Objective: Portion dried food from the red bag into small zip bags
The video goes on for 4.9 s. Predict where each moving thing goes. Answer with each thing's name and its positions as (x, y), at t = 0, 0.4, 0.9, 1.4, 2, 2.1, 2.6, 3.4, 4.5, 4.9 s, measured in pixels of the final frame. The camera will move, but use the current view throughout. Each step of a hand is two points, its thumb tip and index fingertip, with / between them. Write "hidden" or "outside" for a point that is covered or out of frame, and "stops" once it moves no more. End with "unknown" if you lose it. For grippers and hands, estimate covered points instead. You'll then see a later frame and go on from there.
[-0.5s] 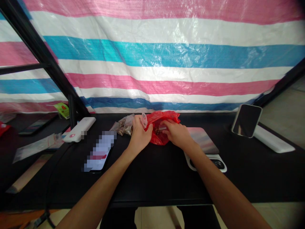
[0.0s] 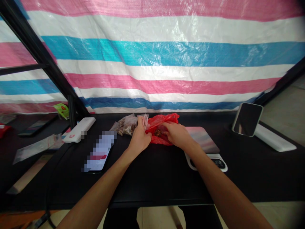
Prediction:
red plastic bag: (161, 125) (161, 128) (161, 132) (161, 132) (161, 132) (161, 132) (161, 132) (161, 125) (163, 122) (162, 120)
small clear zip bag: (145, 121) (146, 122) (147, 124) (148, 128) (150, 129) (150, 129) (146, 126) (160, 138) (149, 129) (147, 128)
small clear plastic cup: (163, 130) (162, 131) (157, 123) (154, 126) (155, 127) (155, 127) (157, 122) (166, 124) (166, 128) (166, 128)
right hand: (166, 132)/(162, 128) (162, 133)/(159, 129) (158, 126)/(159, 121) (157, 129)/(150, 121) (154, 130)/(149, 123) (156, 129)/(149, 124) (159, 123)/(156, 119) (164, 124)/(168, 122) (168, 132)/(166, 127) (170, 131)/(167, 126)

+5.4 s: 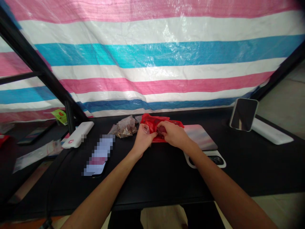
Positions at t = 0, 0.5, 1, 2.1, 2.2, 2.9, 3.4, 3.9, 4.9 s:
red plastic bag: (157, 125) (155, 121) (156, 122) (155, 121) (155, 120) (154, 120) (150, 117) (150, 117) (153, 119)
small clear zip bag: (146, 130) (141, 126) (145, 128) (141, 127) (142, 127) (142, 126) (144, 127) (147, 128) (143, 126)
small clear plastic cup: (161, 130) (163, 126) (161, 129) (161, 128) (160, 128) (161, 128) (153, 120) (151, 123) (160, 128)
left hand: (157, 132)/(150, 126) (149, 130)/(144, 125) (151, 133)/(148, 124) (150, 125)/(143, 123) (152, 128)/(143, 124) (149, 130)/(143, 123) (149, 127)/(147, 122) (154, 128)/(151, 127) (150, 130)/(145, 124)
right hand: (164, 133)/(158, 129) (168, 131)/(161, 128) (162, 132)/(161, 127) (166, 133)/(161, 128) (165, 133)/(160, 128) (161, 131)/(160, 127) (155, 125)/(152, 117) (160, 123)/(147, 117) (160, 131)/(157, 127)

